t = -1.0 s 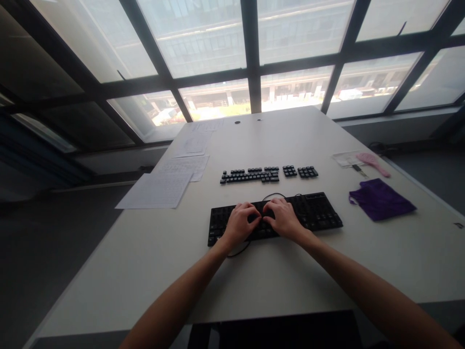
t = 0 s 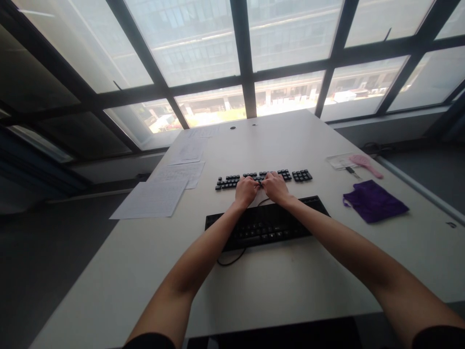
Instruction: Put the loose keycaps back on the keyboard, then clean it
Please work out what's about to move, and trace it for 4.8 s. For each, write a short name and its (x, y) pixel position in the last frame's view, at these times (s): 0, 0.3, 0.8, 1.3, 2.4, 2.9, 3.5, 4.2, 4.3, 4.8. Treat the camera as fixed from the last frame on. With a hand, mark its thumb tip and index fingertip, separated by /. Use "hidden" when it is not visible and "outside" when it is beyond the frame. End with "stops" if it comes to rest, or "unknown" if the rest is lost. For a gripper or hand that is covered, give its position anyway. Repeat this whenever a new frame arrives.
black keycap: (258, 185) (256, 189) (265, 217) (267, 225) (266, 221) hidden hidden hidden hidden hidden
black keycap: (262, 184) (260, 188) (269, 215) (270, 223) (269, 221) hidden hidden hidden hidden hidden
wide black keycap: (269, 185) (269, 185) (269, 185) (269, 185) (269, 185) (269, 185) (269, 185) (271, 186) (271, 189) (281, 216)
left hand: (259, 186)/(260, 185) (259, 191)/(261, 190) (266, 219)/(266, 217) (266, 226)/(269, 227) (266, 221)/(266, 224) (266, 221)/(264, 221) (264, 211)/(263, 208) (270, 187)/(272, 186) (270, 190)/(272, 189) (281, 222)/(282, 221)
right hand: (263, 185)/(263, 187) (262, 189)/(261, 194) (270, 213)/(269, 215) (271, 223)/(269, 225) (272, 219)/(268, 221) (271, 219)/(268, 215) (284, 205)/(281, 206) (318, 191)/(311, 189) (316, 191)/(308, 190) (282, 213)/(282, 216)

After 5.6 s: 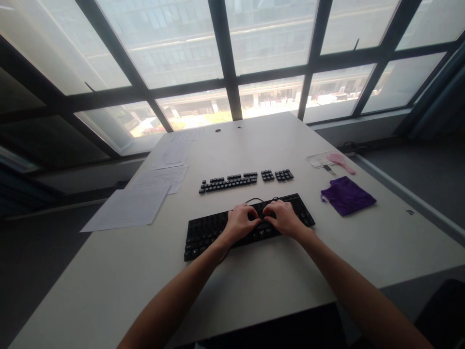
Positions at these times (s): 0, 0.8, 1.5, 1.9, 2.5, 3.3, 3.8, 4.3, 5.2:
black keycap: hidden hidden hidden (280, 178) (280, 191) (290, 212) (290, 211) (290, 213) hidden
black keycap: hidden hidden hidden (284, 178) (286, 183) (295, 209) (294, 210) (293, 212) hidden
left hand: (259, 219)/(257, 219) (259, 219)/(255, 219) (275, 179)/(277, 180) (280, 179)/(279, 183) (280, 190)/(281, 190) (291, 213)/(293, 214) (291, 211)/(291, 212) (289, 213)/(287, 211) (290, 181)/(290, 183)
right hand: (266, 217)/(264, 216) (266, 215)/(268, 216) (288, 179)/(285, 180) (285, 179)/(283, 181) (287, 183)/(285, 185) (298, 210)/(294, 214) (294, 209)/(294, 212) (294, 210)/(294, 204) (292, 177)/(292, 180)

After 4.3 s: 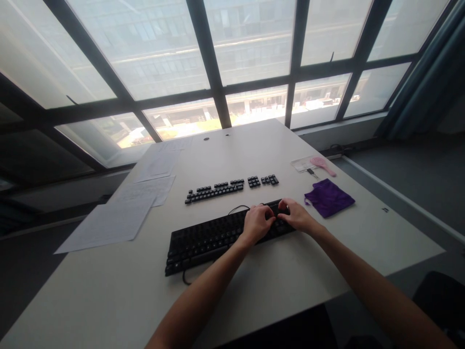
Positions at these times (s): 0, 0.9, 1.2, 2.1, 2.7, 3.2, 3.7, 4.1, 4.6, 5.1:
black keycap: hidden (275, 184) (277, 189) (284, 215) (285, 214) (284, 214) (283, 213) (285, 214) stops
black keycap: hidden (278, 182) (281, 183) (289, 209) stops
left hand: (274, 219)/(273, 217) (276, 187)/(276, 188) (277, 190)/(278, 190) (286, 216)/(287, 216) (286, 215)/(288, 217) (285, 214)/(287, 217) (284, 212)/(285, 213) (285, 213)/(288, 216) (284, 213)/(287, 215) (287, 214)/(285, 219)
right hand: (280, 215)/(279, 210) (278, 183)/(278, 185) (284, 185)/(282, 184) (290, 210)/(287, 211) (286, 209)/(288, 209) stops

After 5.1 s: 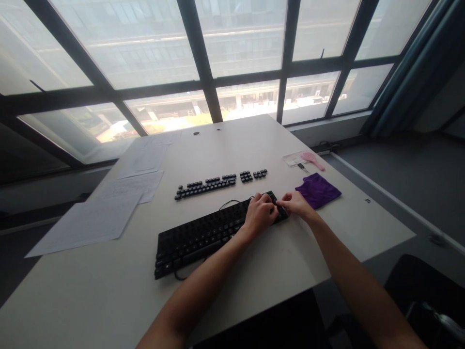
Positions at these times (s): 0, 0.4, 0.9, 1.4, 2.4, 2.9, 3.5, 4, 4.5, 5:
black keycap: hidden hidden (176, 200) (181, 199) (160, 253) (163, 254) (163, 253) (162, 256) hidden hidden
black keycap: hidden hidden hidden (184, 198) (173, 245) (169, 250) (168, 251) (172, 252) hidden hidden
left hand: (278, 207)/(276, 213) (240, 191)/(243, 194) (167, 209)/(170, 208) (179, 202)/(181, 198) (161, 255)/(163, 253) (161, 255)/(168, 254) (161, 254)/(167, 252) (161, 258)/(166, 261) (161, 233)/(166, 229) (188, 200)/(191, 198)
right hand: (276, 203)/(281, 204) (281, 194)/(283, 202) (242, 196)/(242, 200) (185, 200)/(187, 200) (176, 245)/(172, 248) (171, 252)/(168, 257) (170, 252)/(169, 258) (170, 254)/(175, 257) (183, 227)/(181, 226) (192, 199)/(195, 199)

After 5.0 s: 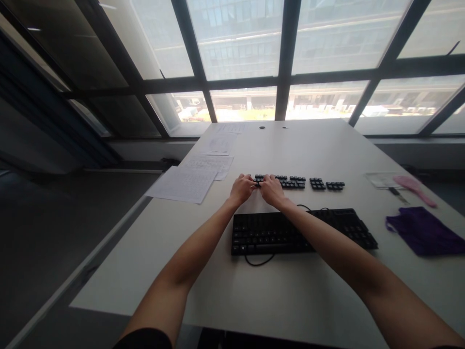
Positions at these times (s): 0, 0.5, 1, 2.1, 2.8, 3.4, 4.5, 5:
black keycap: (256, 184) (255, 187) (249, 219) (250, 227) (250, 226) (249, 223) hidden hidden
black keycap: (260, 184) (258, 187) (260, 221) (254, 226) (254, 227) (255, 224) hidden hidden
black keycap: hidden hidden hidden hidden hidden hidden (264, 193) (262, 226)
black keycap: hidden hidden hidden hidden hidden hidden (269, 193) (267, 224)
left hand: (256, 187)/(258, 186) (257, 189)/(258, 188) (248, 219)/(253, 217) (251, 229)/(254, 227) (251, 232)/(247, 219) (251, 224)/(247, 218) (264, 194)/(264, 194) (262, 228)/(264, 227)
right hand: (261, 187)/(261, 188) (260, 190)/(258, 193) (262, 222)/(260, 224) (255, 225)/(255, 228) (255, 226)/(258, 220) (256, 223)/(256, 223) (270, 194)/(267, 196) (269, 227)/(267, 228)

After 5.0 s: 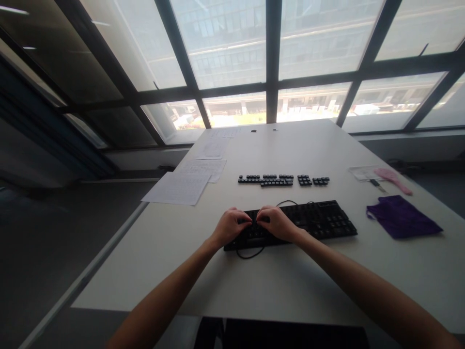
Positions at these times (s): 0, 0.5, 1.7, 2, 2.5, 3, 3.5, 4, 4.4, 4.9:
black keycap: hidden hidden hidden (263, 185) (262, 187) (261, 200) (262, 220) stops
black keycap: hidden hidden hidden (267, 185) (267, 185) (265, 183) (267, 216) stops
left hand: (251, 224)/(253, 223) (252, 222)/(254, 224) (256, 197)/(256, 196) (261, 187)/(264, 184) (262, 188)/(264, 188) (261, 201)/(261, 200) (262, 222)/(264, 221) (262, 222)/(265, 222) (262, 221)/(265, 223) (262, 221)/(262, 220)
right hand: (258, 223)/(256, 224) (256, 222)/(254, 225) (268, 194)/(267, 192) (268, 185)/(266, 185) (268, 185)/(265, 187) (266, 185)/(266, 186) (269, 218)/(268, 217) (268, 222)/(266, 221) (267, 221)/(266, 222) (267, 220)/(269, 219)

